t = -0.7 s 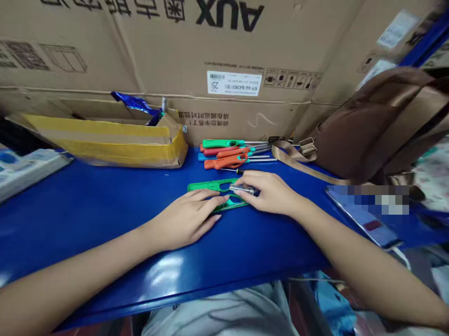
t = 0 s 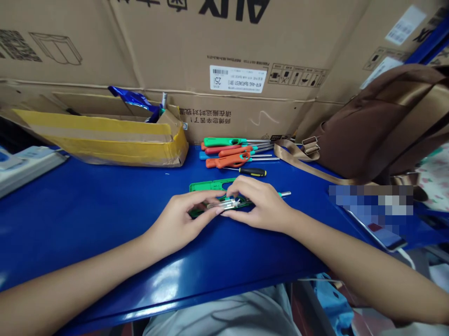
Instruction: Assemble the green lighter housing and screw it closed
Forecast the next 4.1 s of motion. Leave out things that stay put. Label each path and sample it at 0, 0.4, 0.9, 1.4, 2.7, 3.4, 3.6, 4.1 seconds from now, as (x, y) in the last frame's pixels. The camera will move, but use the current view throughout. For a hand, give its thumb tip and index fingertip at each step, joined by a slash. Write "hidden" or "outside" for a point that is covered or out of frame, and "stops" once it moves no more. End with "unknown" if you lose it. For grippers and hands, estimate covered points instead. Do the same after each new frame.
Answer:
clear lighter fuel tank: (222, 203) (206, 195) (205, 200) (208, 204) stops
left hand: (222, 207)/(227, 195) (212, 195)/(214, 193) (215, 202)/(221, 195) (220, 207)/(225, 201) (219, 209)/(226, 204) (219, 210)/(227, 204) (218, 213)/(227, 205) (219, 209)/(224, 200)
right hand: (225, 213)/(228, 199) (228, 213)/(225, 208) (230, 207)/(233, 205) (231, 205)/(231, 207) (230, 205)/(232, 208) (230, 206)/(231, 210) (229, 208)/(230, 211) (231, 202)/(230, 205)

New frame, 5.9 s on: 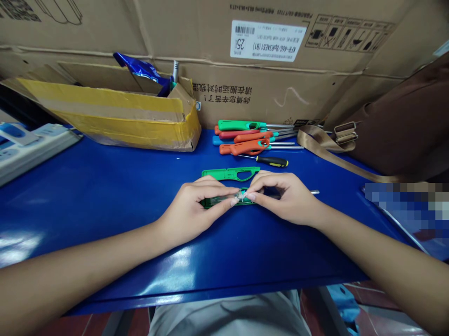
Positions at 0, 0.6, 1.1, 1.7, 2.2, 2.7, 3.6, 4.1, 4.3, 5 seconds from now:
clear lighter fuel tank: (224, 198) (225, 198) (224, 197) (217, 196) (215, 199) (213, 197) (216, 199) stops
left hand: (238, 201)/(244, 193) (238, 202)/(244, 194) (237, 200)/(242, 192) (228, 201)/(231, 195) (225, 204)/(226, 200) (221, 200)/(225, 196) (221, 202)/(227, 202) (225, 202)/(228, 204) stops
right hand: (247, 195)/(248, 201) (244, 195)/(245, 198) (248, 195)/(248, 197) (252, 200)/(240, 191) (253, 203)/(241, 194) (266, 198)/(264, 198) (267, 196)/(266, 202) (264, 197)/(265, 201) (266, 197)/(269, 199) (267, 195)/(271, 201)

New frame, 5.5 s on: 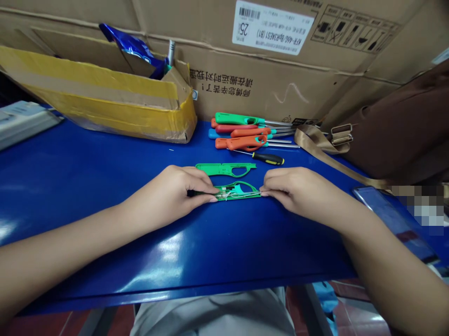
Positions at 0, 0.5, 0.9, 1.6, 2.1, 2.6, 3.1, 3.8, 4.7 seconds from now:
left hand: (217, 199)/(222, 198) (217, 200)/(223, 199) (217, 204)/(224, 202) (215, 204)/(223, 205) (213, 204)/(221, 204) (220, 205)/(231, 195) (224, 206)/(236, 202) (226, 204)/(234, 204) (222, 208)/(235, 205)
right hand: (265, 190)/(268, 200) (261, 197)/(266, 201) (256, 199)/(266, 202) (250, 212)/(227, 201) (249, 201)/(231, 192) (249, 200)/(249, 199) (248, 202)/(247, 204) (244, 205)/(236, 203) (249, 201)/(243, 202)

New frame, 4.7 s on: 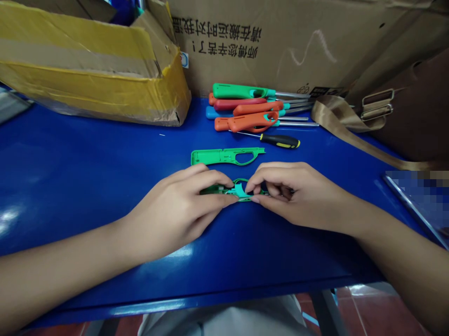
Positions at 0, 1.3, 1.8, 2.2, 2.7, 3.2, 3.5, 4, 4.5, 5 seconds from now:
green housing cover half: (227, 156) (227, 156) (227, 156) (227, 156) (227, 156) (227, 156) (227, 156) (231, 158) (246, 144) (234, 168)
left hand: (224, 205)/(240, 201) (219, 208)/(240, 203) (219, 207)/(240, 203) (220, 205)/(243, 203) (220, 206)/(244, 204) (220, 205)/(245, 205) (219, 201)/(245, 200) (227, 201)/(240, 198) (226, 191)/(239, 170) (215, 183)/(225, 157)
right hand: (257, 195)/(250, 197) (264, 200)/(258, 207) (265, 203)/(259, 210) (265, 207)/(255, 209) (264, 209)/(253, 212) (269, 193)/(271, 201) (268, 189)/(270, 197) (256, 169)/(256, 168) (275, 140)/(280, 144) (258, 169)/(249, 153)

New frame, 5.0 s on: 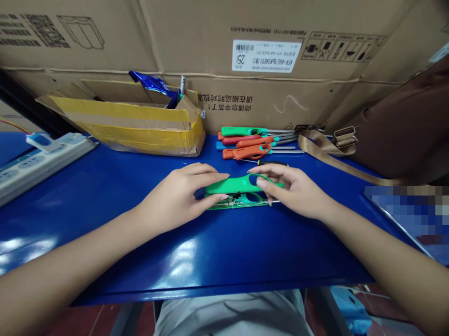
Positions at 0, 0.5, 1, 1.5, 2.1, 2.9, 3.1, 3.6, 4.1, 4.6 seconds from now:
green lighter body with metal nozzle: (241, 201) (241, 203) (239, 202) (239, 203) (241, 199) (243, 188) (246, 180) (248, 189) (249, 203) (248, 202)
green housing cover half: (239, 185) (237, 197) (236, 199) (236, 199) (239, 196) (240, 185) (244, 177) (246, 187) (246, 201) (245, 200)
left hand: (226, 195)/(232, 178) (221, 207)/(229, 197) (217, 208)/(225, 198) (219, 208)/(225, 199) (230, 206)/(228, 196) (224, 196)/(227, 186) (221, 189)/(223, 179) (227, 179)/(230, 182) (235, 215)/(245, 200) (234, 209)/(243, 199)
right hand: (254, 185)/(248, 175) (248, 205)/(244, 191) (246, 208)/(242, 194) (245, 208)/(241, 194) (253, 202)/(245, 191) (263, 190)/(266, 189) (268, 184)/(272, 184) (258, 199)/(251, 179) (252, 214)/(246, 199) (249, 210)/(243, 199)

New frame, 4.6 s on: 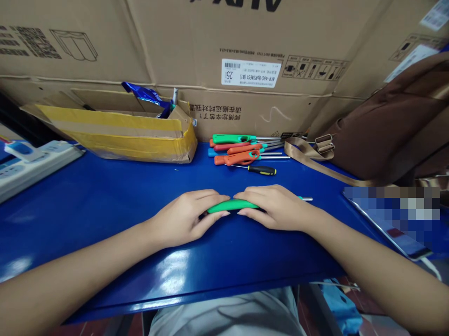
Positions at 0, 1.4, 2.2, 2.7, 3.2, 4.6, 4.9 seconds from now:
black and yellow screwdriver: (260, 170) (260, 170) (260, 170) (260, 170) (260, 170) (254, 162) (224, 155)
left hand: (226, 213)/(234, 203) (222, 209)/(229, 200) (222, 207)/(230, 197) (227, 211)/(233, 199) (223, 209)/(229, 195) (224, 211)/(228, 198) (223, 213)/(230, 200)
right hand: (239, 213)/(234, 203) (250, 205)/(261, 207) (252, 199)/(253, 201) (243, 209)/(240, 201) (246, 215)/(239, 190) (255, 160)/(258, 160) (222, 155)/(225, 152)

